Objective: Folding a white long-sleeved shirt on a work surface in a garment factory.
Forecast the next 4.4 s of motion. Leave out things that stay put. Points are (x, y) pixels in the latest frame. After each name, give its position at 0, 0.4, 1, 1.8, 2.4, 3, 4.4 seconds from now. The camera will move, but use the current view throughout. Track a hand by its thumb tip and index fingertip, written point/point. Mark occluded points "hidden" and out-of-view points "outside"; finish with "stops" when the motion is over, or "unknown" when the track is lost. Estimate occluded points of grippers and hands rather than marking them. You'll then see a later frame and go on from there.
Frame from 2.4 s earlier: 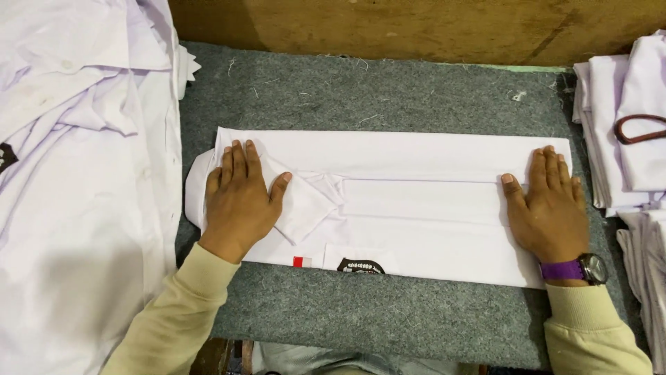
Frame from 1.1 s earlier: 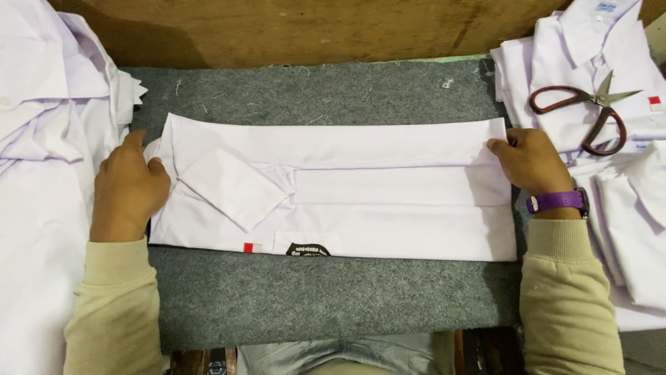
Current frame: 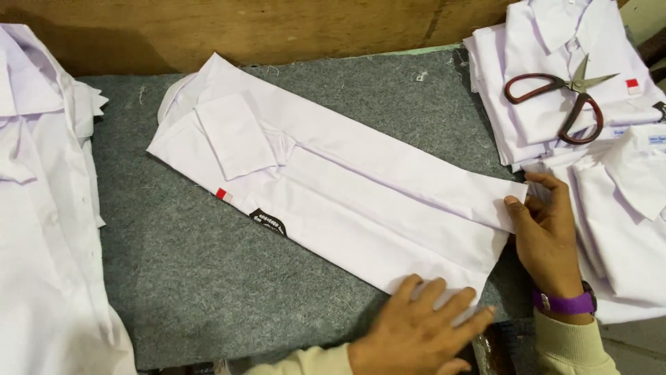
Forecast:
white shirt with black emblem: (333, 187) (335, 184) (303, 173) (302, 165) (299, 167) (302, 169) (290, 166)
left hand: (462, 371)/(490, 309) (444, 295)/(453, 280) (332, 240)/(330, 221) (369, 278)/(362, 302) (378, 281)/(361, 313) (334, 228)/(323, 224) (396, 260)/(414, 219)
right hand: (511, 199)/(526, 177) (541, 185)/(510, 173) (402, 127)/(394, 112) (412, 144)/(426, 160) (405, 155)/(420, 151) (360, 187)/(350, 172) (366, 168)/(362, 132)

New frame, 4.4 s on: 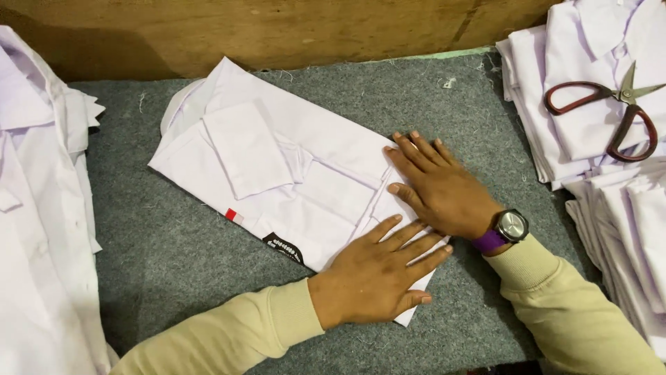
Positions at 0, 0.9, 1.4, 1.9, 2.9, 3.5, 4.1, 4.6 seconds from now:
left hand: (430, 298)/(450, 250) (441, 346)/(461, 280) (411, 255)/(397, 204) (373, 236)/(372, 223) (378, 229)/(388, 210) (414, 247)/(419, 221) (426, 317)/(446, 267) (426, 319)/(401, 314)
right hand: (393, 190)/(387, 148) (382, 208)/(366, 166) (470, 121)/(479, 116) (424, 232)/(415, 222) (413, 223)/(426, 241) (428, 212)/(420, 201) (394, 201)/(385, 157) (433, 158)/(463, 164)

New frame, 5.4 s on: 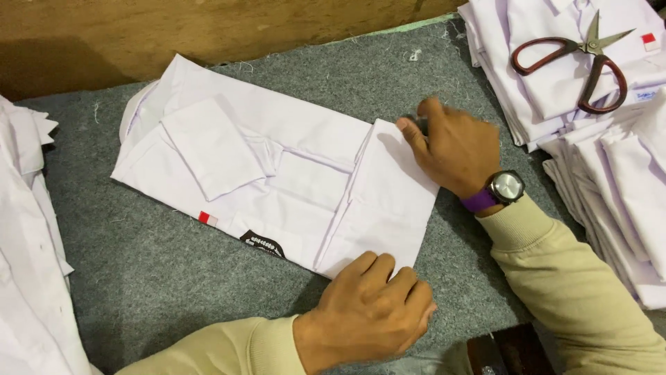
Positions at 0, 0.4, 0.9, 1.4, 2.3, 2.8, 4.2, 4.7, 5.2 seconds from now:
left hand: (435, 302)/(404, 305) (430, 309)/(436, 248) (400, 248)/(401, 207) (378, 217)/(373, 201) (401, 265)/(383, 231) (351, 216)/(349, 198) (368, 177)/(369, 179) (360, 172)/(357, 198) (363, 199)/(340, 154)
right hand: (401, 121)/(425, 119) (354, 187)/(345, 137) (374, 164)/(380, 117) (364, 179)/(361, 127) (413, 139)/(414, 136) (404, 138)/(395, 126) (387, 140)/(381, 129) (381, 139)/(387, 132) (361, 180)/(352, 149)

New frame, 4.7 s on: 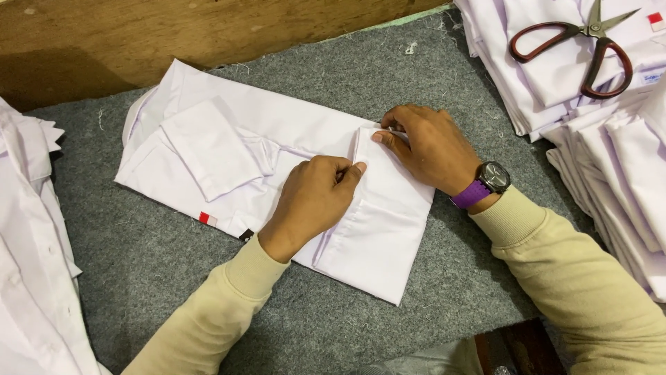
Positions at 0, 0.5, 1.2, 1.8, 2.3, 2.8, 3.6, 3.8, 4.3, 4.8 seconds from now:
white shirt with black emblem: (278, 177) (278, 177) (278, 175) (286, 180) (303, 199) (310, 276) (283, 179) (280, 182) (265, 188) (270, 191)
left hand: (354, 167)/(353, 194) (358, 195)/(334, 150) (420, 285)/(405, 209) (397, 303)/(404, 285) (403, 340)/(395, 354) outside (178, 161)/(172, 155) (167, 165)/(149, 158) (235, 278)/(243, 285) (247, 278)/(238, 313)
right hand: (376, 134)/(382, 127) (357, 175)/(347, 144) (366, 165)/(350, 128) (418, 147)/(423, 137) (459, 173)/(453, 171) (515, 304)/(486, 283) (289, 83)/(291, 76) (289, 77)/(301, 71) (353, 193)/(365, 196) (367, 193)/(371, 179)

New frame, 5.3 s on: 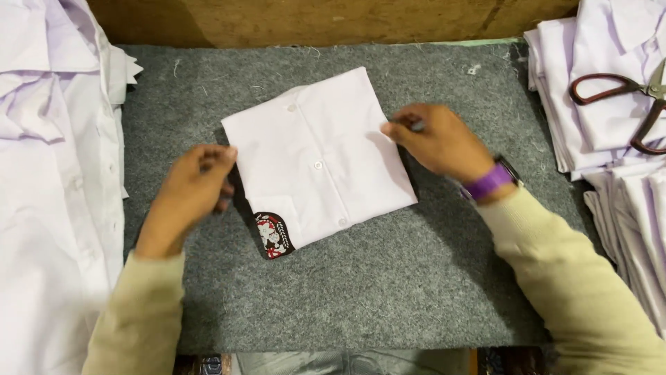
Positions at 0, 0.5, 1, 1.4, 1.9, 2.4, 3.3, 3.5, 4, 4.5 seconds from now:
left hand: (239, 155)/(228, 161) (225, 125)/(225, 131) (235, 129)/(219, 128) (231, 125)/(201, 113) (247, 146)/(222, 136) (255, 175)/(235, 168) (258, 181)/(232, 145) (317, 160)/(292, 113) (323, 159)/(277, 118) (335, 190)/(297, 135)
right hand: (385, 128)/(395, 123) (382, 109)/(381, 108) (375, 106)/(384, 99) (373, 111)/(386, 87) (375, 108)/(385, 99) (223, 119)/(224, 107) (237, 66)/(256, 61) (302, 128)/(292, 100) (295, 132)/(294, 106) (331, 153)/(329, 114)

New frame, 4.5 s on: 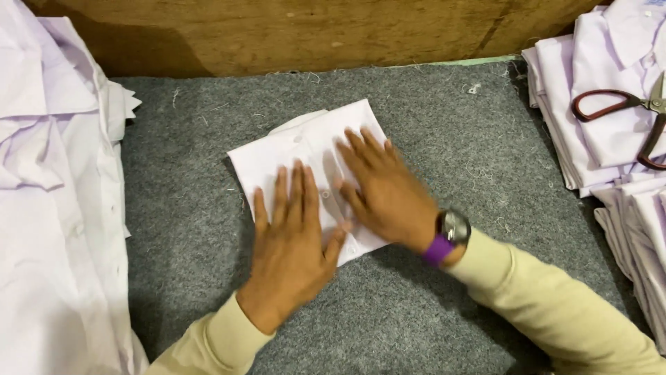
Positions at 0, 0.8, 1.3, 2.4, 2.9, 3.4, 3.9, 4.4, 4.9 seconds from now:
left hand: (345, 225)/(304, 171) (243, 165)/(224, 153) (254, 155)/(240, 153) (397, 131)/(385, 140) (395, 130)/(379, 136) (399, 131)/(388, 138) (400, 131)/(390, 138) (403, 129)/(385, 139) (384, 117)/(373, 115)
right hand: (339, 187)/(335, 147) (307, 300)/(298, 268) (297, 291)/(299, 274) (425, 214)/(433, 223) (422, 209)/(432, 220) (409, 161)/(403, 159) (407, 156)/(404, 170) (403, 155)/(398, 161) (400, 159)/(404, 175)

